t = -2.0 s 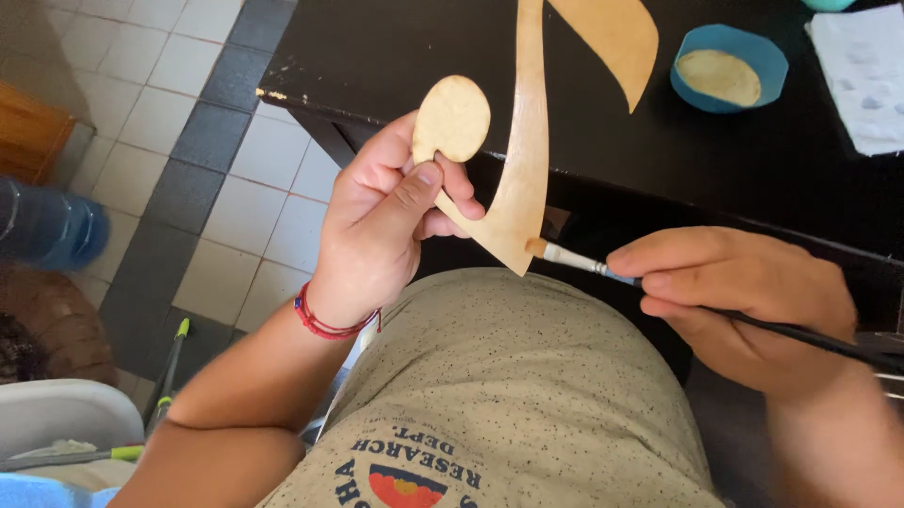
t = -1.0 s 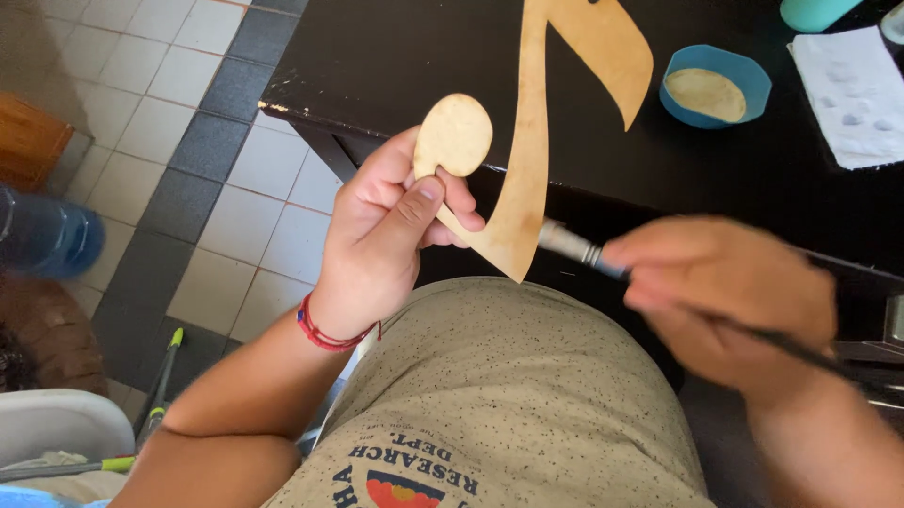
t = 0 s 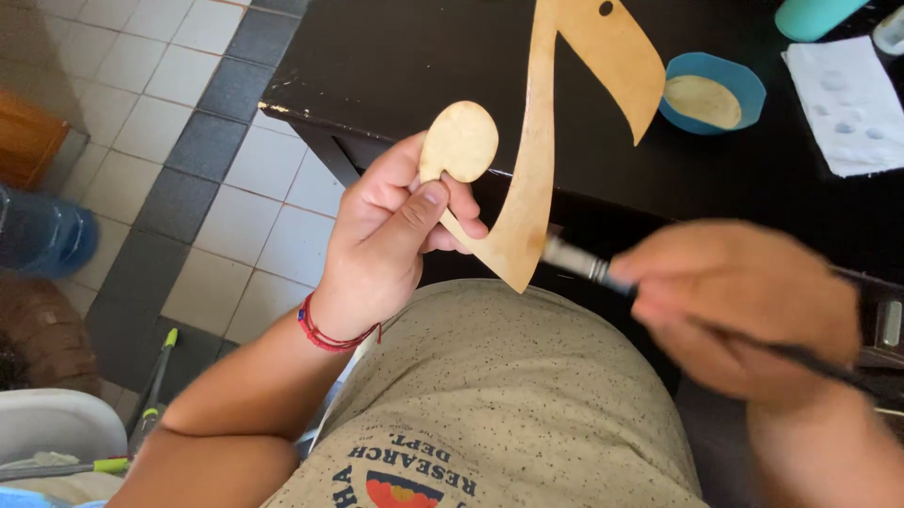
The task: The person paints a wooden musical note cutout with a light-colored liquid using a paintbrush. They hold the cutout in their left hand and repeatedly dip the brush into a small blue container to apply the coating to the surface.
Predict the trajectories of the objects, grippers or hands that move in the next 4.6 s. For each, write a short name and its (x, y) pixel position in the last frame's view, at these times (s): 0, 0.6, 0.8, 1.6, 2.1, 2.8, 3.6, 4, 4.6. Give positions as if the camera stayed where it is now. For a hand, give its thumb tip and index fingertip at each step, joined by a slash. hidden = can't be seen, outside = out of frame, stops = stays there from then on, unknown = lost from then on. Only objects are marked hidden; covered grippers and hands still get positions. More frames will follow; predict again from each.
wooden musical note cutout: (535, 155) (548, 155) (546, 158) (545, 161) (547, 165) (528, 164) (511, 161) stops
black-handled paintbrush: (723, 329) (726, 371) (710, 372) (677, 387) (773, 295) outside (831, 80) outside (862, 73)
left hand: (442, 189)/(463, 151) (448, 198)/(474, 159) (447, 196)/(475, 164) (451, 199)/(477, 165) (449, 203)/(477, 173) (431, 207)/(452, 171) (423, 201)/(444, 158) stops
right hand: (636, 296)/(632, 289) (641, 347)/(615, 329) (606, 347)/(603, 335) (556, 343)/(578, 322) (700, 267)/(670, 242) outside (778, 95)/(781, 95) (896, 33)/(891, 61) (812, 73)/(812, 81)

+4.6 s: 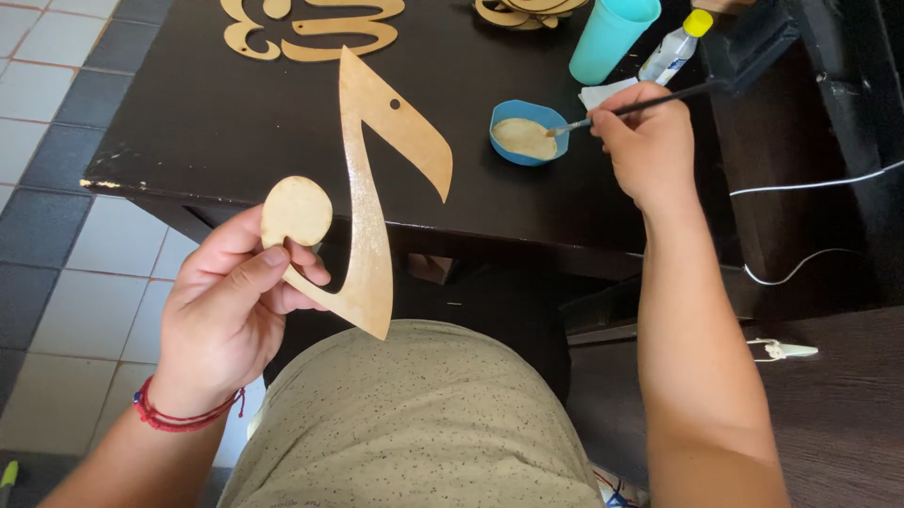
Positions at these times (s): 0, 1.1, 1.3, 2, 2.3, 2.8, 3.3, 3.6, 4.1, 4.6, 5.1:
wooden musical note cutout: (366, 212) (458, 60) (513, 53) outside outside (479, 10) outside outside outside outside outside
black-handled paintbrush: (629, 109) (667, 104) (649, 127) (613, 66) (607, 25) (619, 16) (565, 28) (553, 63) (561, 60) (568, 50) (574, 52)
left hand: (278, 257)/(296, 214) (389, 72)/(398, 45) (455, 48)/(460, 49) (432, 19)/(449, 13) outside (417, 23)/(426, 11) (404, 3)/outside (391, 3)/outside outside/(404, 19) (400, 5)/(405, 12) (413, 5)/(418, 25)
right hand: (598, 110)/(599, 117) (630, 95)/(642, 106) (612, 118)/(619, 125) (565, 81)/(568, 76) (564, 46)/(571, 32) outside/(638, 15) (555, 22)/(567, 25) (515, 54)/(515, 56) (517, 52)/(514, 48) (532, 43)/(533, 41) (545, 53)/(545, 40)

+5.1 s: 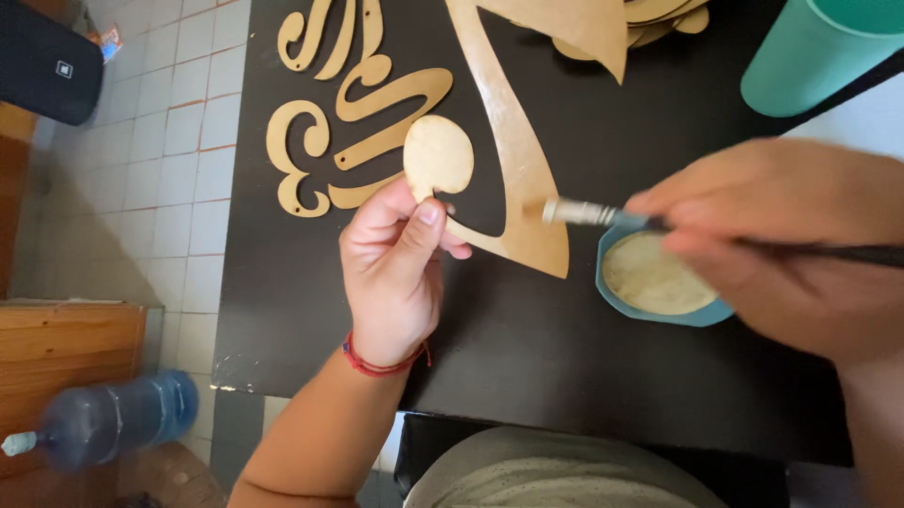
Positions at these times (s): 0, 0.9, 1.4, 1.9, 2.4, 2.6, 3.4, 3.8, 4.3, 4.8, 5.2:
wooden musical note cutout: (516, 141) (537, 156) (548, 163) (535, 160) (543, 161) (539, 165) (526, 155) (523, 151) (527, 154) (550, 159) (547, 160)
black-handled paintbrush: (742, 240) (781, 342) (772, 341) (778, 335) (758, 312) (753, 344) (725, 362) (745, 339) (735, 313) (729, 307) (726, 329)
left hand: (432, 206)/(450, 213) (444, 214)/(459, 199) (453, 218)/(466, 214) (442, 211)/(456, 196) (447, 215)/(462, 209) (441, 211)/(453, 193) (428, 207)/(441, 186) (429, 207)/(439, 196) (428, 208)/(447, 206) (449, 218)/(462, 194) (446, 215)/(466, 209)
right hand: (675, 237)/(670, 218) (665, 310)/(671, 288) (630, 330)/(637, 309) (657, 318)/(652, 305) (655, 291)/(655, 267) (637, 328)/(633, 311) (627, 355)/(620, 338) (656, 331)/(642, 303) (662, 303)/(680, 270) (654, 278)/(671, 263) (640, 308)/(641, 279)

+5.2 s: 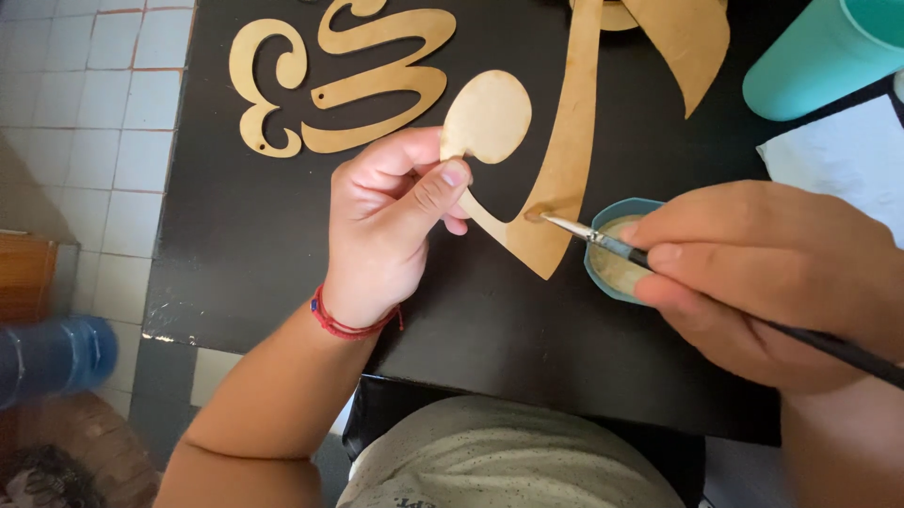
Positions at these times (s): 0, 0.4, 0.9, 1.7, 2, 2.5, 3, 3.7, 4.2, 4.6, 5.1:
wooden musical note cutout: (575, 120) (582, 123) (586, 126) (600, 136) (599, 133) (606, 141) (546, 281) (464, 384) (581, 210) (613, 103) (572, 139)
black-handled paintbrush: (742, 313) (738, 315) (732, 326) (771, 276) (743, 304) (738, 305) outside (684, 298) outside outside outside
left hand: (456, 167)/(475, 164) (461, 173)/(476, 153) (464, 174)/(479, 150) (472, 184)/(486, 163) (473, 184)/(487, 163) (479, 183)/(493, 162) (468, 219)/(484, 219) (505, 316)/(512, 349) (428, 98)/(476, 89) (555, 315)/(634, 215) (550, 388)/(631, 218)
right hand: (653, 286)/(661, 256) (644, 279)/(658, 259) (665, 301)/(681, 276) (759, 273)/(761, 261) (678, 275)/(675, 264) (705, 283)/(710, 274) outside (612, 324)/(619, 348) (846, 180)/(788, 205) (856, 117)/(812, 156) (784, 147)/(740, 186)

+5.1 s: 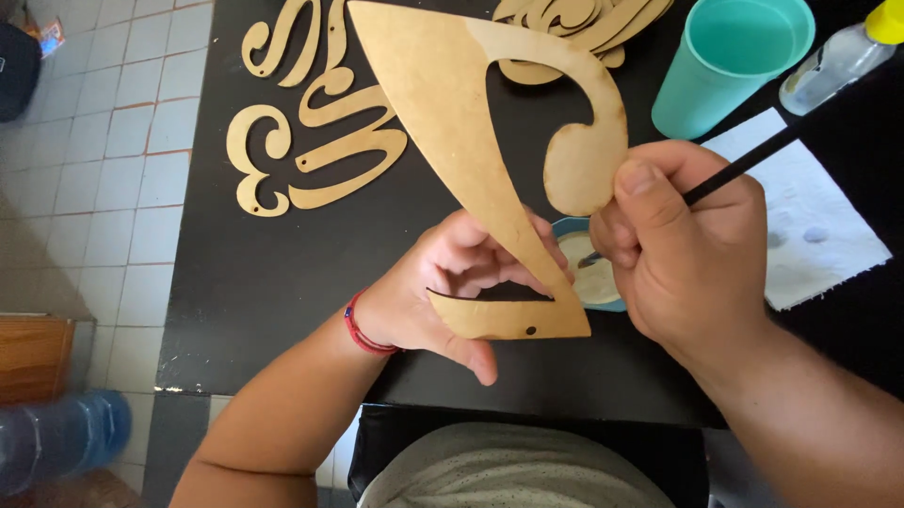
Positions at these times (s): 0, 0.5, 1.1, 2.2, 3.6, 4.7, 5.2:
wooden musical note cutout: (476, 176) (460, 219) (408, 194) (418, 163) (410, 192) (408, 199) (388, 189)
black-handled paintbrush: (720, 178) (685, 183) (718, 211) (819, 140) (693, 267) (717, 324) (718, 285)
left hand: (486, 376)/(523, 230) (465, 391)/(511, 228) (436, 349)/(454, 190) (385, 335)/(456, 206) (375, 343)/(446, 251) (375, 350)/(447, 262) (370, 343)/(435, 249)
right hand: (632, 165)/(618, 197) (620, 178)/(592, 190) (661, 222)/(637, 248) (831, 103)/(789, 132) (627, 248)/(615, 235) (613, 312)/(615, 276) (660, 279)/(652, 252)

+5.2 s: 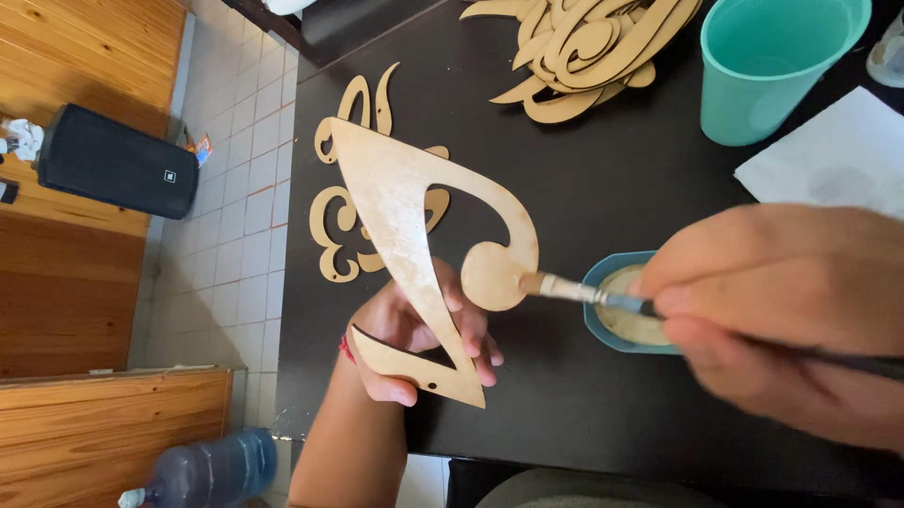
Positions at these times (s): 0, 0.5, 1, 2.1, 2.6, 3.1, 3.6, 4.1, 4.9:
wooden musical note cutout: (410, 261) (415, 264) (437, 271) (412, 279) (424, 269) (425, 269) (424, 267) (447, 281) (446, 278)
black-handled paintbrush: (742, 339) (741, 388) (763, 376) (722, 353) (786, 333) (790, 285) (733, 364) (790, 321) (787, 314)
left hand: (410, 405)/(458, 311) (412, 409)/(462, 314) (425, 417)/(483, 324) (412, 428)/(465, 333) (421, 416)/(474, 324) (421, 416)/(473, 324) (422, 416)/(470, 316) (424, 429)/(492, 345) (424, 427)/(489, 338)
right hand: (676, 332)/(655, 306) (654, 366)/(630, 331) (661, 361)/(651, 334) (723, 341)/(696, 309) (719, 334)/(704, 306) (735, 282)/(748, 257) (674, 355)/(670, 330) (707, 309)/(719, 290) (699, 292)/(709, 277)

